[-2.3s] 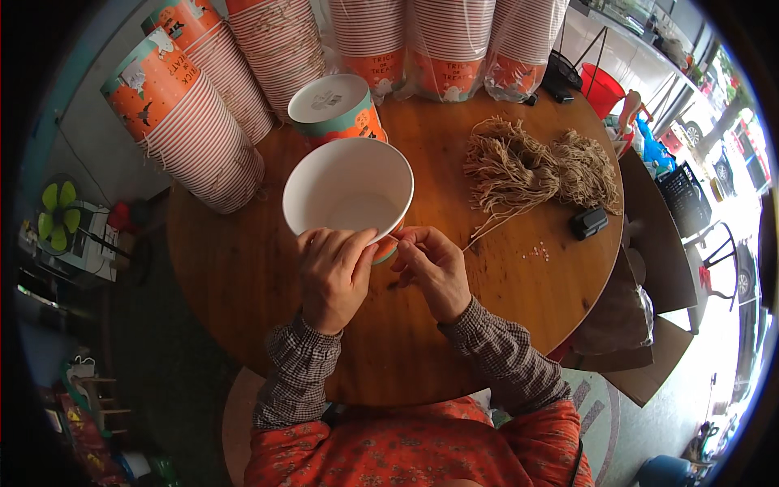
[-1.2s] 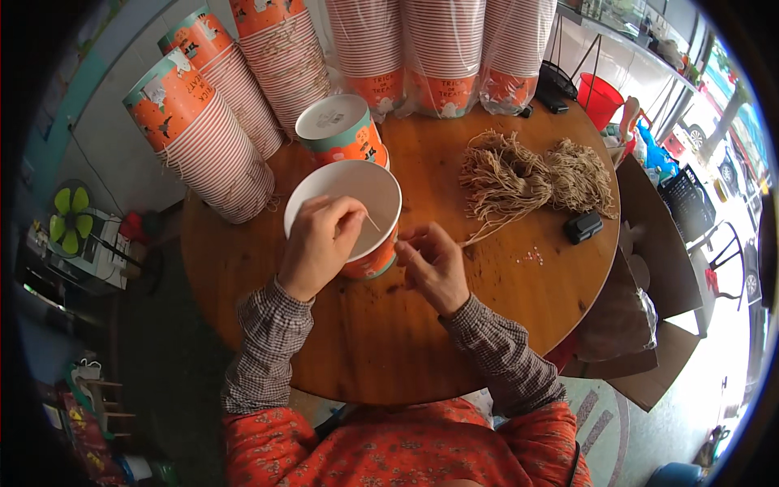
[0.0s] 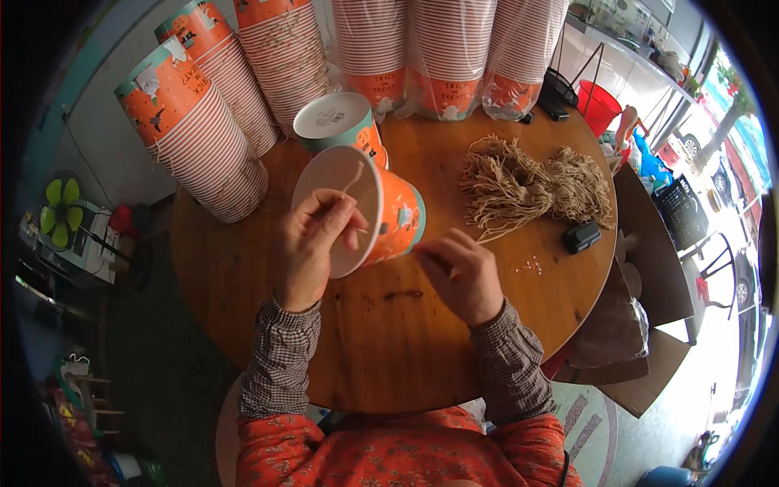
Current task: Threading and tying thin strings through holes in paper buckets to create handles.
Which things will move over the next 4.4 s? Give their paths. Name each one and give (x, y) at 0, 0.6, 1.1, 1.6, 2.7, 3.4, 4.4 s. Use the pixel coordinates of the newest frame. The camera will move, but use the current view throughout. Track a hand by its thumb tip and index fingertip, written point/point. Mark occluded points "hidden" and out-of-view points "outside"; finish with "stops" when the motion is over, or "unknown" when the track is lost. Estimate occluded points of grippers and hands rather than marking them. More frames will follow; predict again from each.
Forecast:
orange paper bucket with white interior: (363, 214) (408, 238) (423, 253) (428, 253) (425, 263) stops
thin twine string: (354, 180) (429, 254) (434, 236) (436, 235) (439, 243) (456, 265) (437, 258)
left hand: (347, 202)/(354, 208) (426, 261)/(427, 256) (415, 223)/(419, 231) (420, 227)/(422, 233) (421, 242)/(421, 250) (446, 264)/(443, 266) (430, 251)/(431, 245)
right hand: (421, 260)/(420, 246) (437, 258)/(438, 243) (455, 247)/(454, 231) (445, 241)/(451, 234) (461, 253)/(465, 250) (467, 291)/(470, 287) (442, 263)/(445, 259)

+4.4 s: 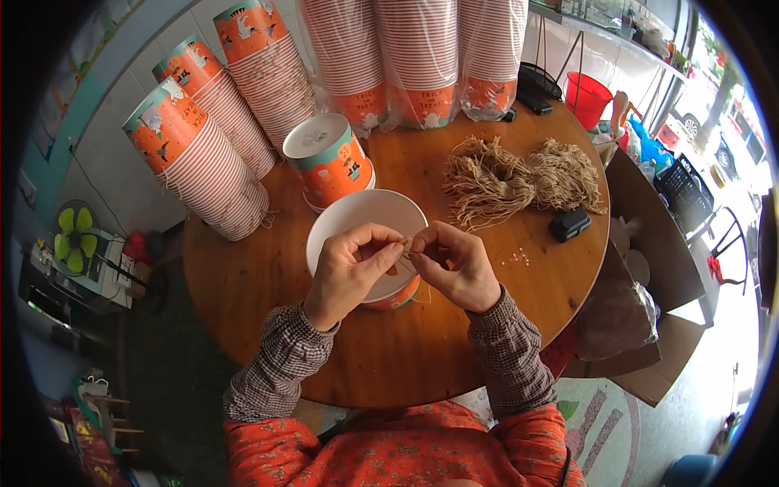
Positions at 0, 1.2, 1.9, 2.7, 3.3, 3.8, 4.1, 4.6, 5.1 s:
orange paper bucket with white interior: (369, 246) (369, 246) (369, 246) (360, 248) (359, 249) (362, 248) (363, 248) (426, 263) (357, 242)
thin twine string: (408, 253) (411, 246) (412, 246) (422, 245) (415, 246) (426, 249) (435, 259) (484, 298) (405, 271)
left hand: (400, 246)/(402, 242) (385, 233)/(398, 240) (397, 246)/(404, 239) (404, 252)/(403, 251) (412, 249)/(412, 240) (406, 255)/(403, 249) (401, 266)/(395, 263) (435, 297)/(429, 267) (300, 271)/(312, 274)
right hand: (414, 258)/(417, 254) (416, 248)/(418, 230) (417, 242)/(414, 239) (443, 225)/(442, 225) (424, 236)/(427, 229) (450, 236)/(458, 214) (535, 206)/(543, 193) (534, 210)/(538, 202) (514, 222)/(510, 208)

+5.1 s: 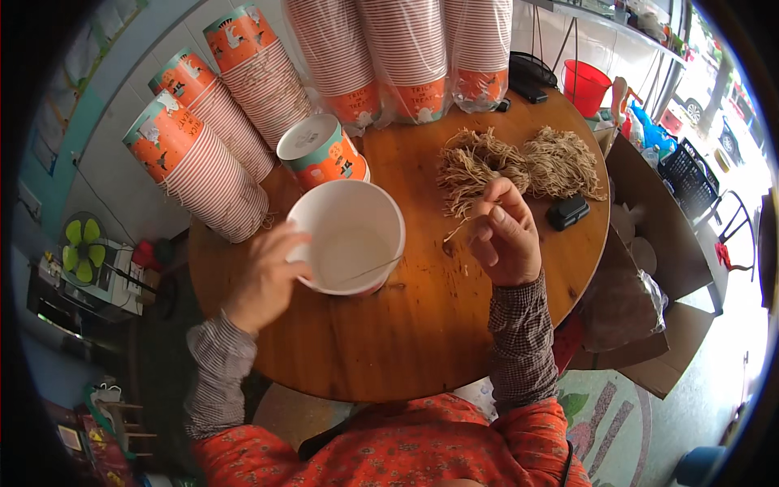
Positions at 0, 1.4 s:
orange paper bucket with white interior: (346, 239) (306, 244)
thin twine string: (387, 264) (337, 278)
left hand: (292, 269)/(304, 272) (382, 276)/(391, 279)
right hand: (495, 209)/(491, 195) (396, 273)/(397, 276)

